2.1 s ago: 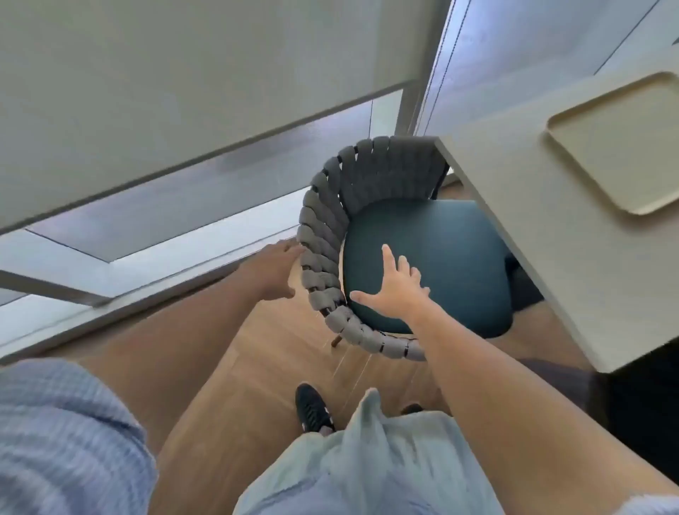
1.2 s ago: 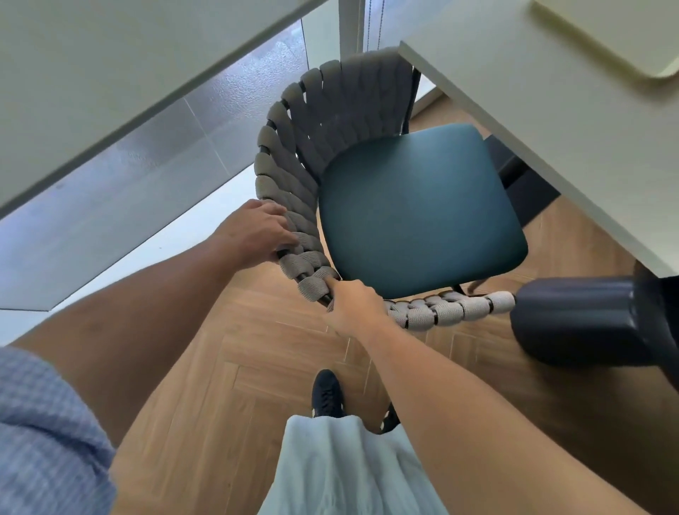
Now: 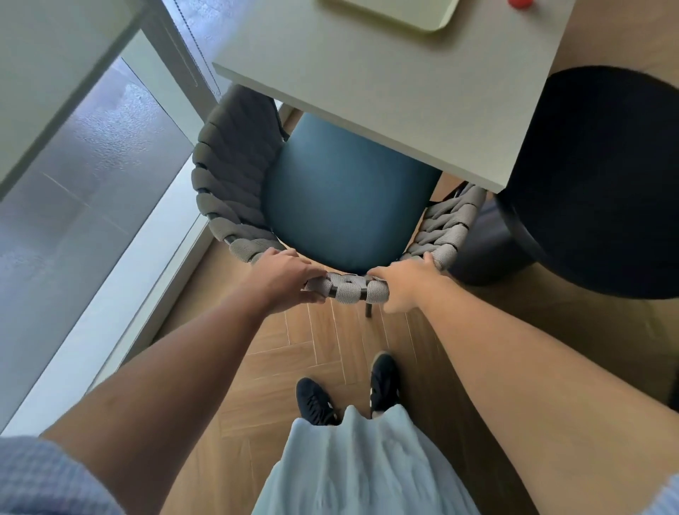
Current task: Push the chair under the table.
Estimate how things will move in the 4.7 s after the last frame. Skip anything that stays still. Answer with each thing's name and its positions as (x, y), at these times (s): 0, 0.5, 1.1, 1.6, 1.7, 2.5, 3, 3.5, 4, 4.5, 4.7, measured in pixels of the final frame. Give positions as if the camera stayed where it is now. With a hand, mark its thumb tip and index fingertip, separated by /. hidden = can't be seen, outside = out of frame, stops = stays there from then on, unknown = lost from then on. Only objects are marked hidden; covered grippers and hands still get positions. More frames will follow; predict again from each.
woven grey chair with teal seat: (334, 196) (334, 197) (331, 198) (335, 185) (335, 182) (337, 176) (334, 175) (351, 196) (351, 196) hidden hidden
left hand: (327, 299)/(328, 272) (274, 281)/(291, 257) (270, 267)/(293, 244) (278, 239)/(294, 220) (279, 232)/(296, 212) (297, 205)/(310, 188) (287, 219)/(297, 192) (316, 226)/(347, 159) (519, 250)/(590, 161) outside outside
right hand: (386, 306)/(369, 277) (330, 298)/(344, 264) (310, 291)/(322, 273) (326, 253)/(335, 239) (327, 245)/(336, 231) (336, 227)/(344, 211) (333, 223)/(351, 210) (364, 235)/(400, 200) (559, 268)/(635, 227) outside outside

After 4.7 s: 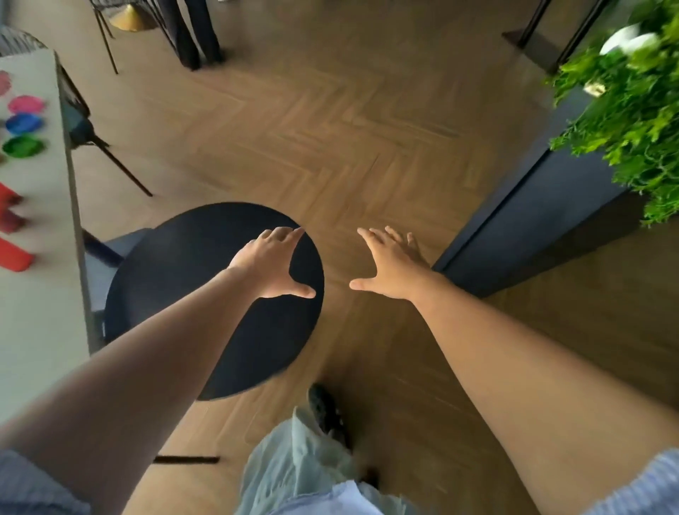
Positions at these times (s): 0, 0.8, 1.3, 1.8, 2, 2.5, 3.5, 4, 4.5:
woven grey chair with teal seat: (62, 96) (62, 96) (62, 96) (62, 96) (62, 96) (62, 96) (62, 96) (62, 96) outside
left hand: (319, 297)/(303, 223) (323, 106)/(299, 68) (277, 46)/(241, 19) outside outside outside (24, 4)/outside (33, 23)/(8, 36) (37, 38)/(35, 39)
right hand: (349, 280)/(363, 225) (340, 99)/(342, 65) (284, 35)/(272, 6) outside outside outside (20, 1)/outside (16, 17)/outside (16, 27)/(7, 32)

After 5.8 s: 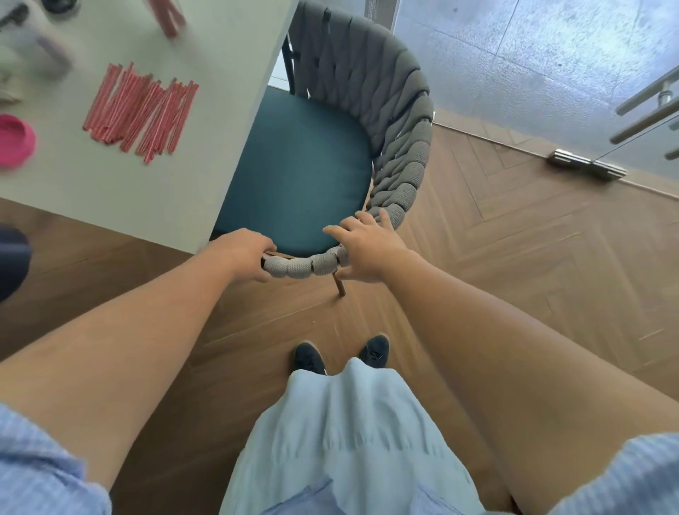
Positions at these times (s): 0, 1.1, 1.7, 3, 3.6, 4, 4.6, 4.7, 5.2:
woven grey chair with teal seat: (324, 149) (320, 140) (326, 143) (295, 136) (295, 130) stops
left hand: (270, 278)/(274, 256) (393, 228)/(363, 215) (413, 222)/(384, 218) (337, 189)/(314, 200) (335, 190)/(308, 192) (350, 203)/(298, 184) (351, 234)/(262, 205) (331, 253)/(236, 217) (180, 308)/(75, 248)
right hand: (333, 276)/(326, 226) (417, 194)/(385, 168) (429, 174)/(398, 162) (356, 138)/(336, 136) (350, 139)/(327, 134) (371, 148)/(328, 117) (371, 186)/(303, 130) (352, 203)/(285, 141) (234, 261)/(167, 190)

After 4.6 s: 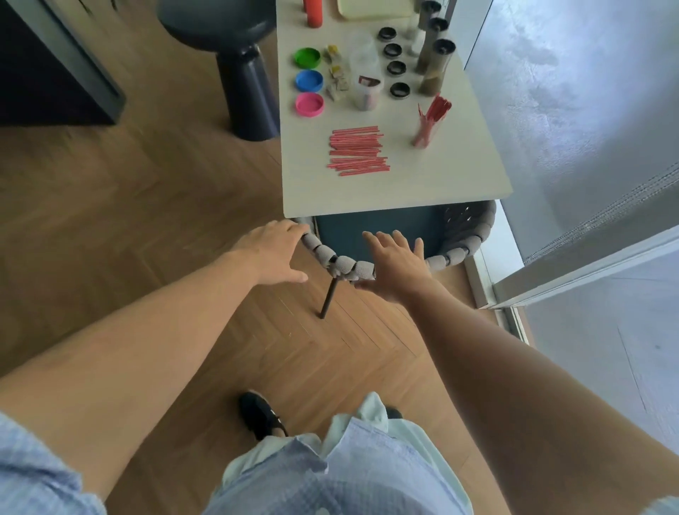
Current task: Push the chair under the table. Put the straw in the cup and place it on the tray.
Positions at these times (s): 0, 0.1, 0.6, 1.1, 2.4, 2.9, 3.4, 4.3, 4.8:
bunch of red straws: hidden hidden hidden hidden (353, 131) (353, 131) (357, 138) (364, 129) (368, 126)
bunch of red straws: hidden hidden hidden hidden (355, 154) (355, 154) (359, 160) (365, 154) (369, 146)
left hand: (309, 278)/(305, 223) (292, 270)/(292, 213) (234, 208)/(247, 155) (260, 128)/(279, 88) (311, 108)/(351, 98) (351, 130)/(357, 120) (360, 138)/(364, 127) (357, 125)/(355, 122) (363, 116)/(365, 122)
right hand: (352, 283)/(365, 228) (334, 275)/(350, 220) (272, 224)/(294, 178) (284, 151)/(312, 114) (314, 128)/(355, 125) (347, 156)/(364, 169) (358, 157)/(370, 169) (361, 164)/(362, 159) (370, 153)/(368, 150)

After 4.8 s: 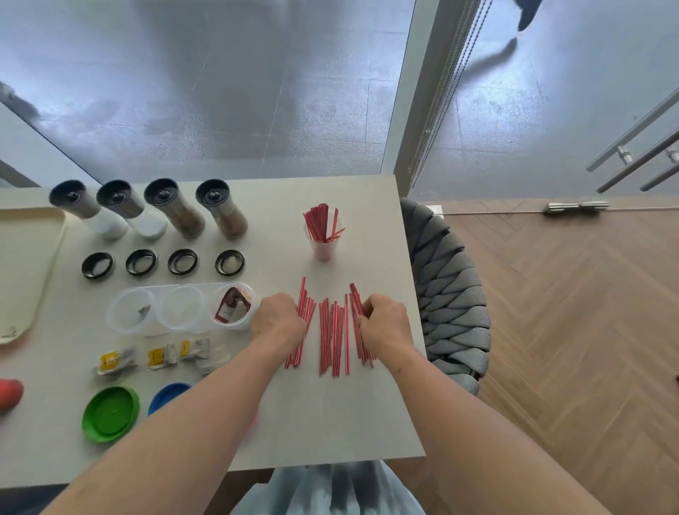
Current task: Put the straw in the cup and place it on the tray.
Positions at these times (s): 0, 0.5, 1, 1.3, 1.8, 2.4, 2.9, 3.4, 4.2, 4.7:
bunch of red straws: (300, 313) (300, 266) (296, 194) (306, 207) (316, 221) (317, 226) (317, 226) (317, 226) (317, 226) hidden
bunch of red straws: (359, 315) (348, 261) (337, 186) (328, 199) (321, 214) (319, 221) (323, 224) (323, 224) (323, 224) hidden
left hand: (290, 320)/(294, 317) (304, 270)/(299, 270) (303, 195)/(299, 191) (312, 212)/(309, 210) (317, 222)/(310, 216) (313, 224)/(305, 215) (308, 220)/(298, 210) (302, 233)/(291, 220) (318, 316)/(299, 312) (336, 329)/(300, 327)
right hand: (364, 315)/(364, 318) (345, 256)/(349, 254) (331, 181)/(336, 178) (324, 199)/(327, 195) (326, 204)/(325, 195) (323, 210)/(317, 201) (319, 209)/(310, 183) (323, 216)/(321, 188) (365, 290)/(375, 268) (340, 330)/(371, 319)

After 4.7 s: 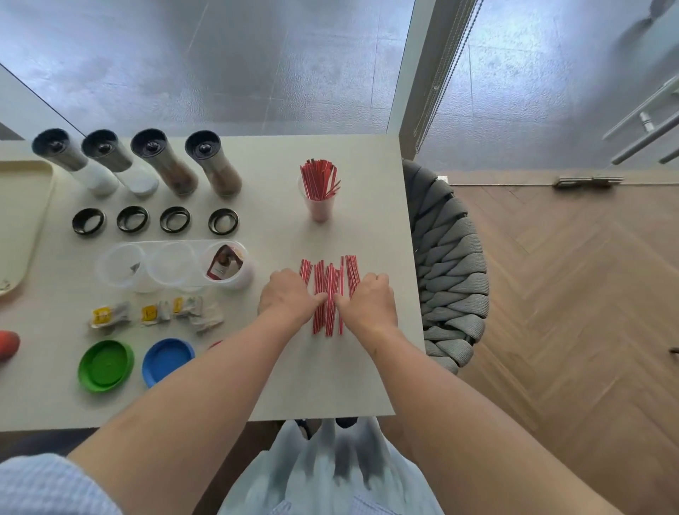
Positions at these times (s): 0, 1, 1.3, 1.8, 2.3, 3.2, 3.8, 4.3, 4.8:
bunch of red straws: (318, 296) (305, 288) (305, 283) (304, 218) (297, 147) (309, 179) stops
bunch of red straws: (336, 297) (348, 288) (348, 283) (343, 208) (333, 137) (328, 168) (322, 175) (322, 181) (322, 181)
left hand: (330, 290)/(294, 288) (301, 290)/(301, 292) (304, 282)/(305, 280) (309, 217)/(308, 218) (303, 147)/(298, 141) (313, 182)/(309, 173) (307, 148)/(307, 161) (305, 157)/(304, 161) (291, 153)/(294, 161)
right hand: (335, 291)/(367, 282) (367, 300)/(360, 295) (360, 289)/(356, 287) (344, 210)/(346, 211) (328, 140)/(332, 138) (325, 166)/(327, 158) (332, 136)/(328, 134) (326, 146)/(320, 129) (333, 150)/(329, 138)

